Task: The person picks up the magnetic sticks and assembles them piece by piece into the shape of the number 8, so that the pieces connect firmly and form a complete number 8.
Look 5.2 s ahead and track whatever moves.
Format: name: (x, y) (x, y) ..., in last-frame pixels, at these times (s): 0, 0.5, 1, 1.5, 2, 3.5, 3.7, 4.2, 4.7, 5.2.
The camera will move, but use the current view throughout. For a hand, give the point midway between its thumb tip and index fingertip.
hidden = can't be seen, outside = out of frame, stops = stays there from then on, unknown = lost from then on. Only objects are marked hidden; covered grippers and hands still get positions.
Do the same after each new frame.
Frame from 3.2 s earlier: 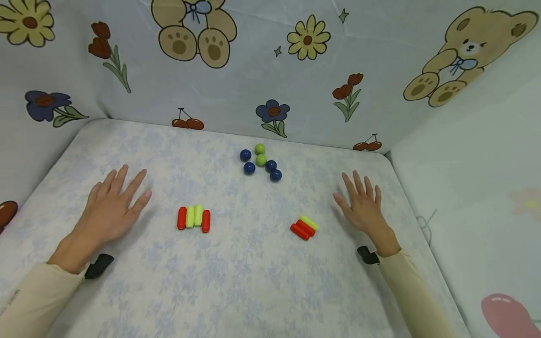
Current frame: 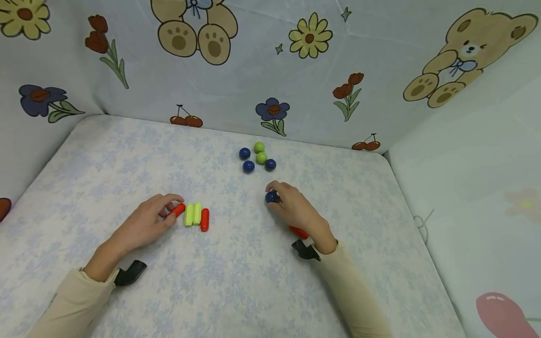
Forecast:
red magnetic stick: (178, 210) (175, 207) (188, 196) (216, 198) (232, 201) (252, 207) stops
blue magnetic ball: (272, 197) (268, 206) stops
blue magnetic ball: (249, 166) (249, 166) (249, 166) (249, 166) (249, 166) (249, 166) (249, 166) (249, 166) (240, 176) (233, 194)
left hand: (183, 210) (180, 208) (193, 198) (221, 201) (238, 203) (255, 204) (251, 193) (253, 165) (247, 178) (240, 196)
right hand: (271, 198) (265, 208) stops

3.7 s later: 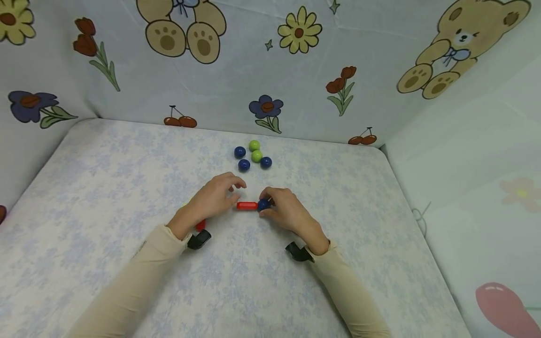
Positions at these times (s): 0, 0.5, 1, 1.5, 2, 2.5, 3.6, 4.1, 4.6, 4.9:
blue magnetic ball: (243, 165) (244, 165) (235, 175) (228, 194) (227, 202) stops
red magnetic stick: (200, 225) (200, 225) (200, 225) (200, 225) (200, 225) (200, 225) (200, 225) (201, 218) (204, 214) (208, 212)
left hand: (245, 192) (247, 164) (242, 177) (235, 195) (233, 203) (235, 206) (209, 218) (207, 223) (209, 217) (212, 216)

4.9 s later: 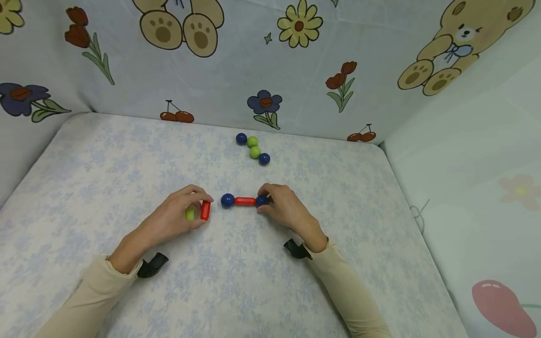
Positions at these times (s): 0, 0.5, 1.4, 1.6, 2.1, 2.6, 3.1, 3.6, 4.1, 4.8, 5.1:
red magnetic stick: (205, 210) (215, 220) (223, 219) (223, 218) (224, 215) stops
blue magnetic ball: (265, 159) (265, 159) (265, 159) (265, 159) (265, 159) (265, 159) (265, 159) (264, 158) (269, 167) (270, 179) (265, 191)
left hand: (210, 214) (222, 223) (230, 222) (231, 218) (233, 216) (235, 216) stops
right hand: (260, 204) (260, 204) (260, 204) (260, 204) (260, 204) (260, 202) (267, 179) (265, 158) (269, 165) (269, 180) (264, 192)

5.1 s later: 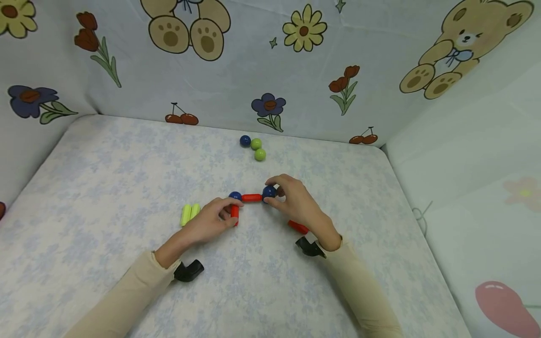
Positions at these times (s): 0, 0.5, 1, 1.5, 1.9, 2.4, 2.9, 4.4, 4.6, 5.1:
red magnetic stick: (234, 215) (236, 212) (234, 210) (236, 209) (237, 208) (237, 208) (238, 209) (237, 203) stops
blue magnetic ball: (270, 192) (255, 211) (245, 223) (240, 228) (238, 227) (237, 228) (236, 227) (233, 221) stops
red magnetic stick: (298, 227) (298, 227) (298, 227) (298, 227) (298, 227) (298, 227) hidden (265, 221) (259, 221) (252, 224)
left hand: (242, 215) (243, 210) (241, 207) (242, 208) (243, 208) (244, 209) (246, 210) (244, 224) stops
right hand: (268, 193) (253, 214) (243, 227) (241, 231) (240, 230) (242, 228) (280, 223) (265, 224) (258, 224) (252, 226)

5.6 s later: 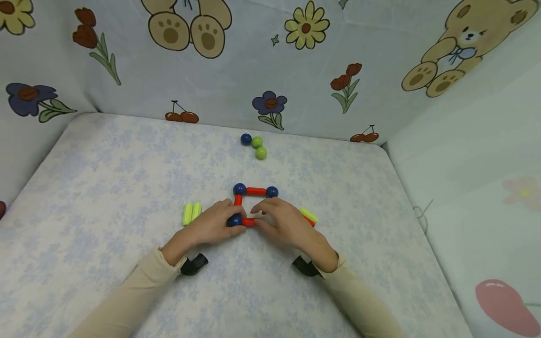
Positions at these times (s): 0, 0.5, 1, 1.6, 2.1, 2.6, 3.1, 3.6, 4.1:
green magnetic ball: (261, 153) (261, 153) (261, 154) (264, 155) (272, 161) (280, 168) (284, 184) (277, 213) (272, 221)
right hand: (257, 219) (271, 163) (263, 156) (265, 156) (271, 163) (278, 169) (282, 187) (275, 217) (271, 226)

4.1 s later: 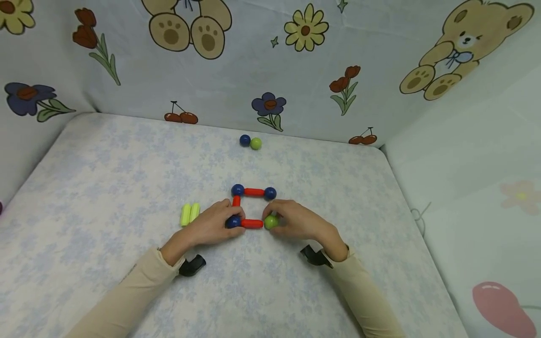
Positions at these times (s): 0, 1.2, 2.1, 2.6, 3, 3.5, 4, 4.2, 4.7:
lime green magnetic stick: (302, 213) (302, 213) (295, 202) (272, 202) stops
left hand: (246, 229) (246, 229) (246, 228) (246, 229) (247, 229) (247, 229) (247, 227) (246, 226) (240, 217)
right hand: (270, 226) (300, 211) (294, 200) (275, 198) (274, 199) (276, 199) (276, 196) (274, 197) (267, 206)

